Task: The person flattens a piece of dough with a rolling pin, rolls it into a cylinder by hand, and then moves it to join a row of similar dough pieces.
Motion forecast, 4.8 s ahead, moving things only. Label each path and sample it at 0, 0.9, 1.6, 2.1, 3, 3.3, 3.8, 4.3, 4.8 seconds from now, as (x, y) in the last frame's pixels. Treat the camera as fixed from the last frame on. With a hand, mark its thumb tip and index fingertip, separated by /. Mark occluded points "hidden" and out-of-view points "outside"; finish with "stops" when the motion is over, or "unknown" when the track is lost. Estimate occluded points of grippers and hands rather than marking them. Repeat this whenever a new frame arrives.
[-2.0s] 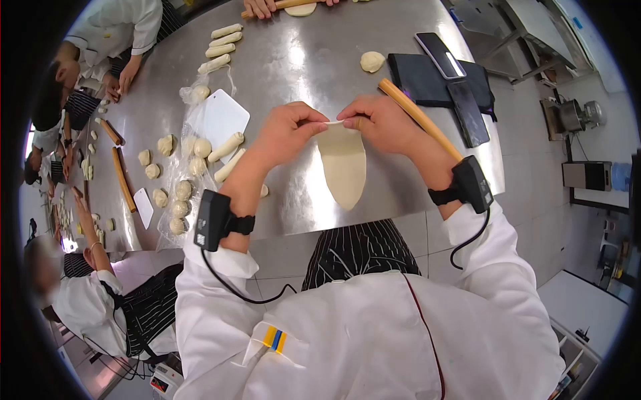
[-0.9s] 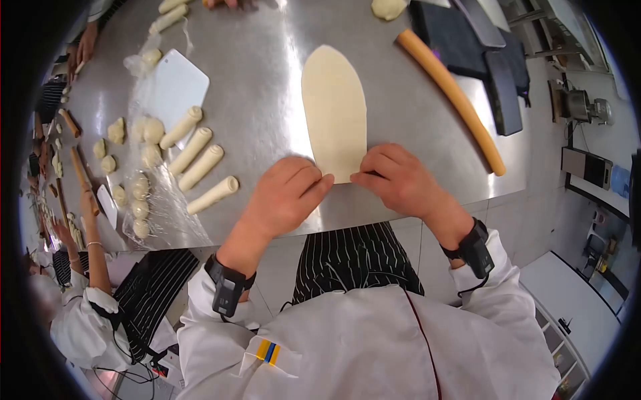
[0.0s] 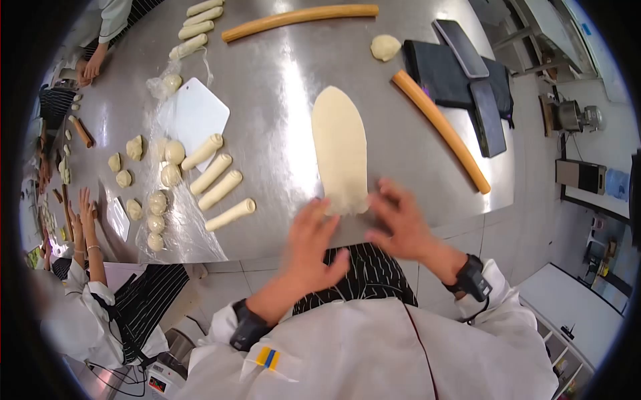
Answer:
pale dough piece: (340, 150) (339, 147) (339, 149) (340, 154) (341, 170) (342, 177) (346, 189) (347, 207) (349, 223)
left hand: (343, 250)/(338, 214) (307, 89)/(314, 83) (308, 119)/(316, 73) (318, 132)/(320, 89) (315, 188)/(322, 136) (324, 203)/(314, 148) (343, 237)/(325, 183) (333, 244)/(324, 203) (332, 230)/(337, 221)
right hand: (362, 223)/(368, 189) (347, 85)/(350, 82) (358, 119)/(337, 85) (366, 133)/(350, 98) (378, 179)/(355, 145) (374, 190)/(362, 145) (368, 229)/(365, 177) (373, 250)/(367, 216) (360, 229)/(351, 215)

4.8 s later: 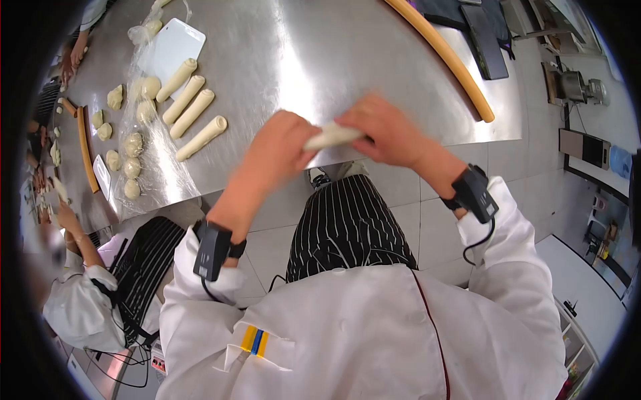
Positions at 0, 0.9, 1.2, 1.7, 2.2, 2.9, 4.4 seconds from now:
pale dough piece: (334, 136) (323, 122) (333, 111) (199, 40) (189, 44) stops
pale dough piece: outside outside outside outside (350, 1) (324, 59) (321, 50)
wooden rolling pin: (448, 52) (448, 52) (448, 52) (448, 52) (448, 52) (335, 87) (325, 19)
left hand: (313, 146)/(318, 132) (386, 141)/(343, 93) (389, 133)/(351, 84) (181, 42)/(187, 17) (246, 44)/(250, 23) (324, 87)/(287, 42) outside
right hand: (347, 143)/(334, 122) (412, 92)/(416, 57) (387, 101)/(383, 52) (226, 21)/(201, 17) (311, 42)/(296, 24) (357, 84)/(342, 51) outside

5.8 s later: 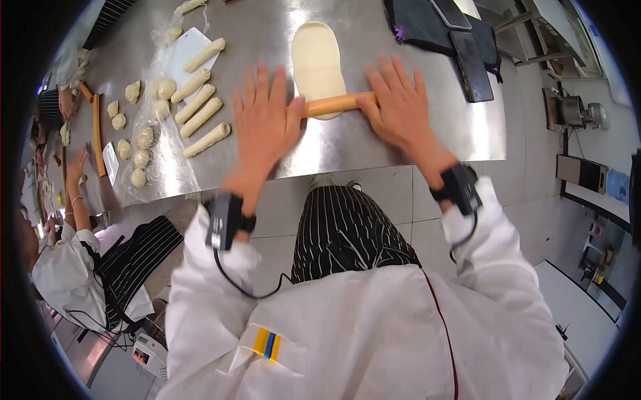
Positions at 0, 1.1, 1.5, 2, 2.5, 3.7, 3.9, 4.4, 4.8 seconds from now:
pale dough piece: (317, 70) (321, 79) (323, 85) (323, 84) (323, 82) (325, 90) (328, 91) (317, 51) outside
wooden rolling pin: (334, 104) (332, 151) (315, 44) (323, 62) (319, 80) (415, 24) stops
left hand: (297, 100)/(276, 68) (291, 161)/(292, 137) (278, 38)/(271, 22) (296, 54)/(285, 27) (283, 70)/(257, 43) (309, 32)/(312, 25) (308, 27)/(310, 22) outside outside
right hand: (364, 102)/(374, 68) (376, 164)/(373, 143) (343, 29)/(342, 16) (341, 42)/(352, 11) (341, 56)/(353, 23) (321, 31)/(320, 20) (321, 27)/(321, 23) outside outside

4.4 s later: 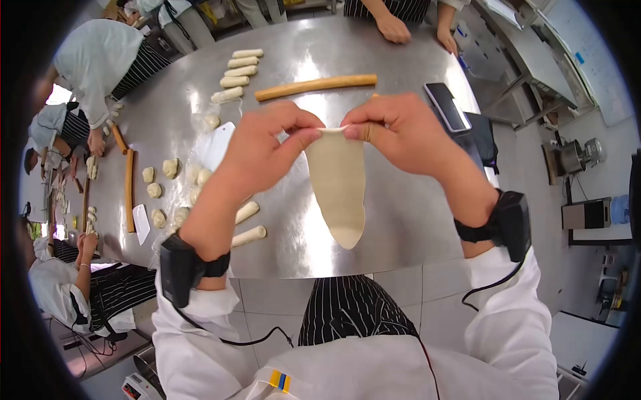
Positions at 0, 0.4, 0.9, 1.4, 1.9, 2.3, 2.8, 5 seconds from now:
pale dough piece: (338, 185) (343, 129) (337, 195) (336, 195) (335, 201) stops
left hand: (311, 134)/(315, 127) (290, 146)/(304, 133) (341, 290)/(334, 251) (336, 290)/(334, 259) (322, 151)/(322, 143) (303, 155)/(317, 147) (328, 179)/(322, 142) (268, 357)/(265, 353)
right hand: (352, 127)/(348, 124) (358, 130)/(348, 119) (354, 283)/(347, 255) (357, 281)/(347, 255) (334, 148)/(334, 144) (346, 148)/(338, 143) (335, 176)/(335, 141) (370, 364)/(374, 355)

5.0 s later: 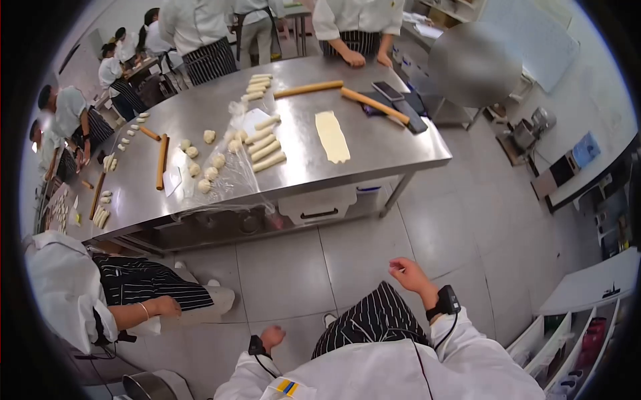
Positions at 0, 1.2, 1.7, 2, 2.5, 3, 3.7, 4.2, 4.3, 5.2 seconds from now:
left hand: (284, 334)/(280, 332) (307, 229)/(306, 235) unknown
right hand: (391, 273)/(392, 265) (366, 153)/(374, 160) unknown

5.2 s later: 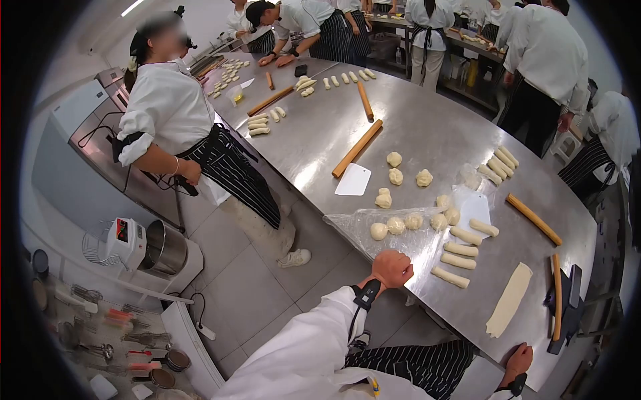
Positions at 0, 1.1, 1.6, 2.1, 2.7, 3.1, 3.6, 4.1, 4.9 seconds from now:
left hand: (410, 266)/(403, 269) (401, 388)/(403, 385) outside outside outside/(458, 398) (437, 399)/(457, 394) (448, 385)/(466, 373) (337, 302)/(353, 266) unknown
right hand: (525, 344)/(521, 354) (527, 337)/(523, 345) (474, 364)/(477, 362) (430, 374)/(435, 369) (423, 372)/(428, 367) (421, 366)/(426, 360) (434, 369)/(438, 361) unknown

